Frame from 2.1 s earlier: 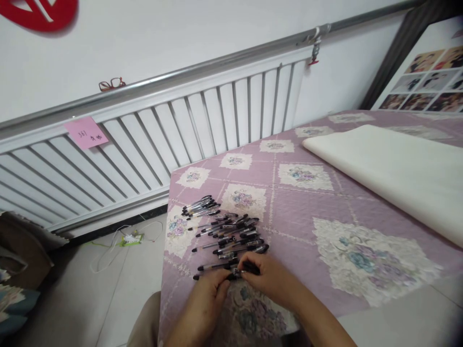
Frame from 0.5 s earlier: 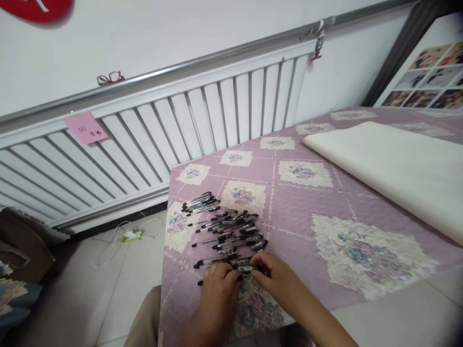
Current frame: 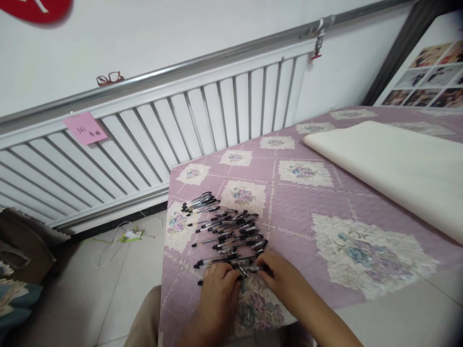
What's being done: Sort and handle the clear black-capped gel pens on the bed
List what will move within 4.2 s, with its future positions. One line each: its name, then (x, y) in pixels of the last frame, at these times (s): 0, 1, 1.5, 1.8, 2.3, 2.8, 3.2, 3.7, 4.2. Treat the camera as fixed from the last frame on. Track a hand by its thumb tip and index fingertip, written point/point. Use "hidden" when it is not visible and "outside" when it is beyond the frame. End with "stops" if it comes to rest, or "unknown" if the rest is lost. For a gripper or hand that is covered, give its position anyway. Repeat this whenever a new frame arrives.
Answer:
clear gel pen with black cap: (233, 270) (231, 270) (230, 271) (229, 269) (221, 266) stops
clear gel pen with black cap: hidden hidden hidden hidden (204, 209) (207, 208) (220, 239) (227, 251) (222, 258)
left hand: (236, 281)/(242, 277) (234, 281)/(241, 268) (233, 282)/(238, 264) (233, 282)/(236, 262) (203, 223)/(208, 218) (206, 210)/(208, 210) (222, 242)/(225, 241) (227, 254)/(234, 247) (227, 257)/(234, 256)
right hand: (263, 271)/(258, 271) (260, 270)/(253, 273) (258, 272)/(250, 271) (258, 257)/(255, 261) (246, 234)/(242, 236) (240, 235)/(236, 236) (236, 232)/(232, 228) (228, 242)/(227, 244) (249, 228)/(248, 231)

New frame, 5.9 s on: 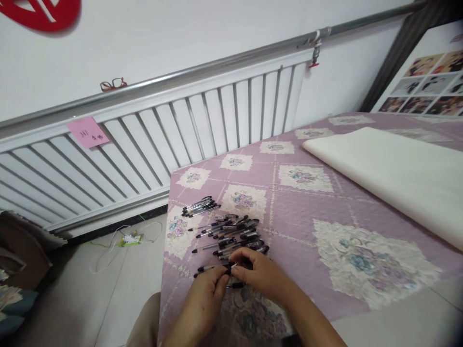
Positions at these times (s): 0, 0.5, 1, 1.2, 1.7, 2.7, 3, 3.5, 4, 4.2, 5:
clear gel pen with black cap: (225, 275) (231, 287) (236, 293) (237, 295) (236, 297) (232, 293) (228, 294) (227, 294) stops
left hand: (228, 274)/(236, 277) (234, 293)/(244, 285) (236, 298)/(244, 297) (236, 301)/(245, 301) (236, 303)/(245, 301) (228, 293)/(238, 290) (224, 295)/(233, 290) (225, 297)/(232, 288) (223, 292)/(229, 285) (205, 261)/(212, 255) (206, 213)/(206, 212)
right hand: (234, 268)/(230, 266) (238, 279)/(242, 289) (246, 289)/(246, 295) (250, 294)/(248, 296) (249, 296)/(250, 303) (261, 289)/(255, 285) (261, 284)/(253, 283) (260, 284)/(252, 282) (260, 280)/(256, 277) (258, 269)/(256, 268) (251, 254)/(247, 258)

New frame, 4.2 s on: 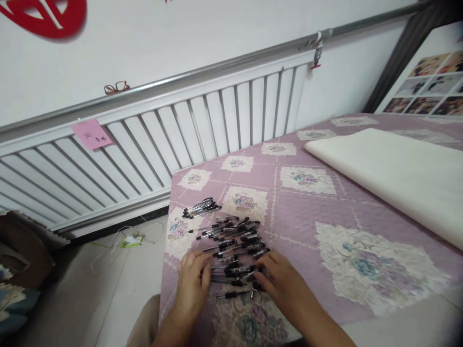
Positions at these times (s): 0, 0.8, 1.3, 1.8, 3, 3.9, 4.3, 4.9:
clear gel pen with black cap: (205, 212) (209, 212) (222, 243) (249, 273) (244, 281) (240, 282) stops
left hand: (205, 263)/(212, 257) (207, 214)/(206, 214) (221, 240)/(223, 241) (251, 273)/(250, 281) (247, 284)/(251, 294) (238, 286)/(241, 298) (235, 284)/(242, 288) (236, 285)/(241, 290)
right hand: (258, 272)/(256, 271) (251, 257)/(248, 261) (254, 250)/(251, 245) (251, 253)/(250, 261) (272, 239)/(268, 242) (247, 278)/(241, 278) (244, 271)/(250, 284) (245, 277)/(242, 278)

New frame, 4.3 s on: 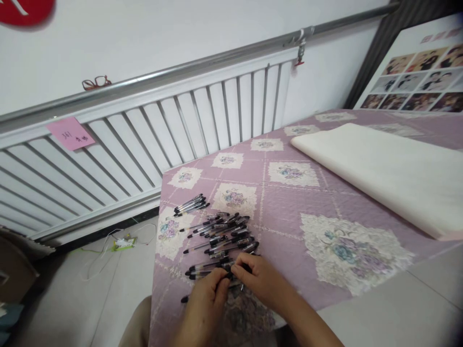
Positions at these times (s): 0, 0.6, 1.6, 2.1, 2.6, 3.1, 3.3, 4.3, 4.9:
clear gel pen with black cap: (227, 276) (226, 275) (225, 279) (225, 279) (226, 279) (226, 281) (226, 281) (207, 274) (184, 258)
left hand: (225, 279)/(232, 281) (225, 280)/(231, 283) (225, 283)/(232, 286) (224, 282)/(231, 283) (225, 285)/(234, 281) (230, 282)/(237, 290) (228, 283)/(234, 288) (212, 274)/(216, 274) (195, 255)/(199, 255)
right hand: (233, 265)/(239, 277) (234, 271)/(232, 272) (237, 277)/(232, 278) (232, 271)/(237, 281) (239, 274)/(233, 274) (235, 282)/(226, 282) (235, 279)/(226, 281) (216, 271)/(208, 273) (213, 241)/(204, 242)

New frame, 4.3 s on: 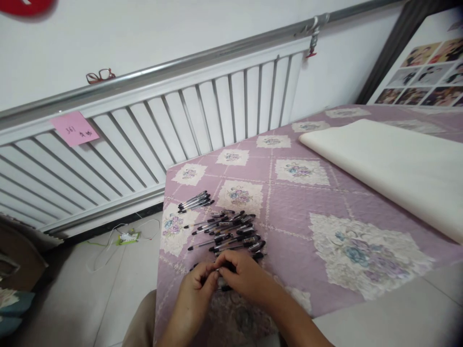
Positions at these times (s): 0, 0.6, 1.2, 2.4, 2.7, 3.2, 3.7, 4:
clear gel pen with black cap: (213, 273) (191, 257) (188, 258) (187, 262) (187, 262) (191, 261) stops
clear gel pen with black cap: hidden hidden hidden hidden (198, 203) (198, 203) (198, 205) (182, 209)
left hand: (217, 273)/(222, 273) (200, 253)/(204, 253) (198, 253)/(201, 250) (185, 259)/(191, 256) (185, 259)/(189, 255) (195, 211)/(198, 210) (198, 207)/(199, 208) (183, 215)/(184, 219)
right hand: (222, 270)/(214, 272) (219, 239)/(210, 240) (212, 234)/(207, 232) (202, 247)/(199, 249) (201, 247)/(200, 250) (207, 238)/(203, 240) (216, 231)/(212, 232) (259, 217)/(256, 218)

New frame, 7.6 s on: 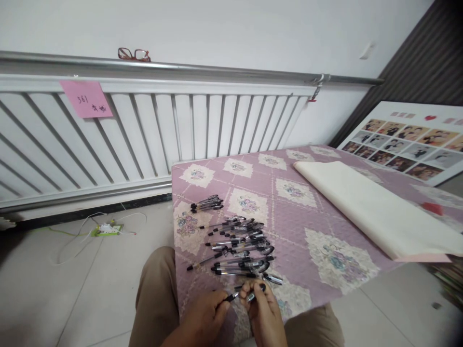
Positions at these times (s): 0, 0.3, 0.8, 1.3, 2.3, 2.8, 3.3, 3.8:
right hand: (253, 282)/(251, 287) (235, 290)/(237, 296) (234, 294)/(234, 302) (231, 289)/(236, 301) (233, 291)/(233, 298) (233, 290)/(236, 299) stops

